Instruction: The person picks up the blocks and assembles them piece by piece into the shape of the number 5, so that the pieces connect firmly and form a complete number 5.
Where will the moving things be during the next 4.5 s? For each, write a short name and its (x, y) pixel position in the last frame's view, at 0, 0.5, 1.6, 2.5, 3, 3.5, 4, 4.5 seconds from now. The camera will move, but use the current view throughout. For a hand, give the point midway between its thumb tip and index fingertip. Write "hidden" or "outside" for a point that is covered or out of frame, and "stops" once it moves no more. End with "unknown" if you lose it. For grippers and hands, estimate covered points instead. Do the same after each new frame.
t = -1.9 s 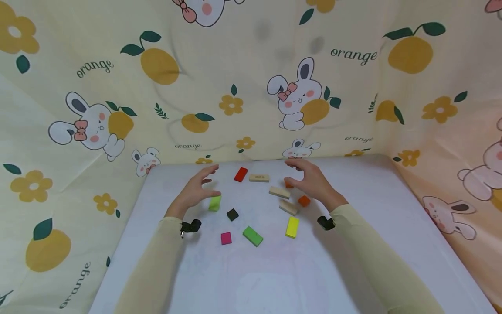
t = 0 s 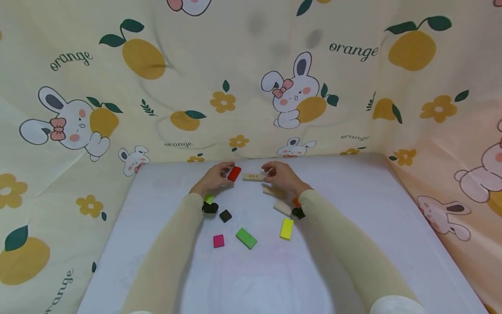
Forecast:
left hand: (239, 173) (241, 174) (245, 182) (245, 183) (245, 182) (246, 179) (253, 187) (255, 189)

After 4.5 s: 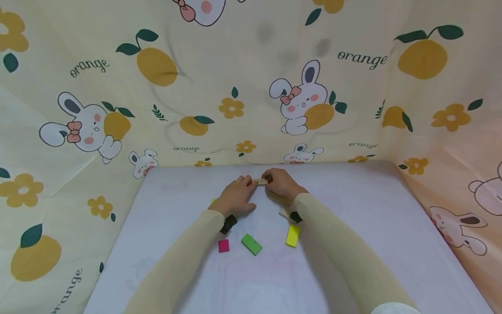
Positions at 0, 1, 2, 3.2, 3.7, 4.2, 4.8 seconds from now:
small orange square block: hidden (290, 187) (284, 178) (271, 181) stops
right hand: (270, 181) (294, 187) (288, 178) (274, 182) (274, 182) (273, 182) (281, 176)

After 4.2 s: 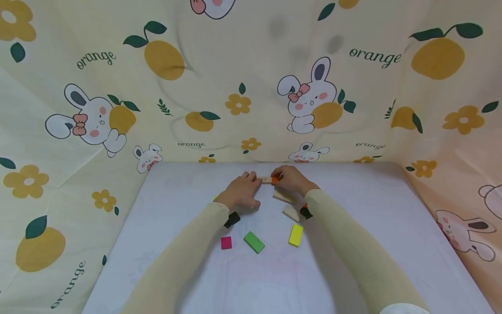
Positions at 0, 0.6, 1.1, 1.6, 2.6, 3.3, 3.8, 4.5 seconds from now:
light green rectangular block: (216, 201) (216, 201) (216, 201) (216, 201) (217, 204) (230, 196) (242, 198) (247, 198)
left hand: (265, 193) (266, 192) (264, 176) (227, 189) (226, 203) (238, 197) (251, 199) (256, 198)
right hand: (277, 181) (285, 175) (296, 172) (269, 181) (258, 187) stops

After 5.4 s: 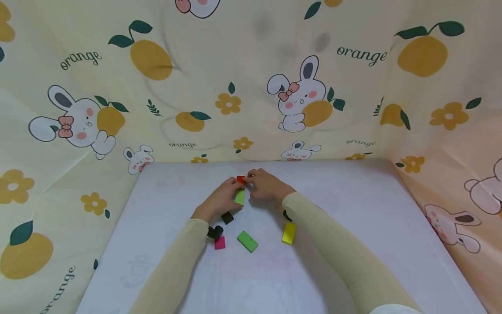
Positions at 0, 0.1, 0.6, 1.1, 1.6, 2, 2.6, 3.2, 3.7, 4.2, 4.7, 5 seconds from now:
plain wooden block: hidden hidden hidden hidden (276, 195) (276, 195) (275, 196) (270, 194) (261, 197) (255, 200) (252, 202) (251, 202)
right hand: (252, 186) (252, 186) (253, 186) (253, 185) (271, 176) (281, 190) (281, 195) (278, 193) (269, 196) (262, 199) (259, 201) (258, 201)

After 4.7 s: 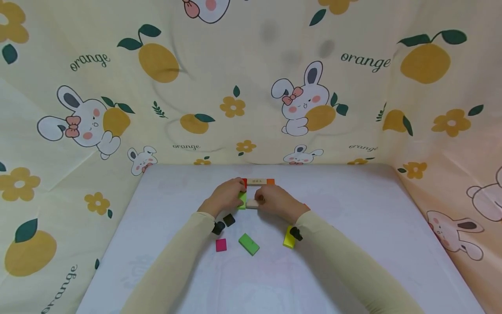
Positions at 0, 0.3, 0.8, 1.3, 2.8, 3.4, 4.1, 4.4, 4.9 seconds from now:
left hand: (249, 198) (249, 198) (249, 198) (249, 198) (254, 205) stops
right hand: (261, 203) (260, 204) (260, 205) (260, 206) (261, 206) (264, 205) (300, 197) (308, 205) (308, 211)

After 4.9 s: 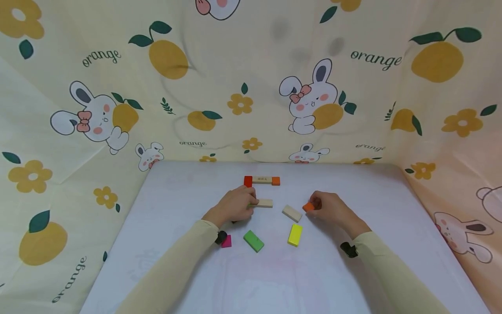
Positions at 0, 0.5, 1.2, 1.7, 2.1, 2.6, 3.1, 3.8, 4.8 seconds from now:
small orange square block: (308, 207) (306, 204) (290, 197) (280, 200) (277, 204) stops
right hand: (313, 210) (310, 204) (294, 198) (284, 200) (281, 204) (280, 205) (280, 205) (296, 209) (295, 216)

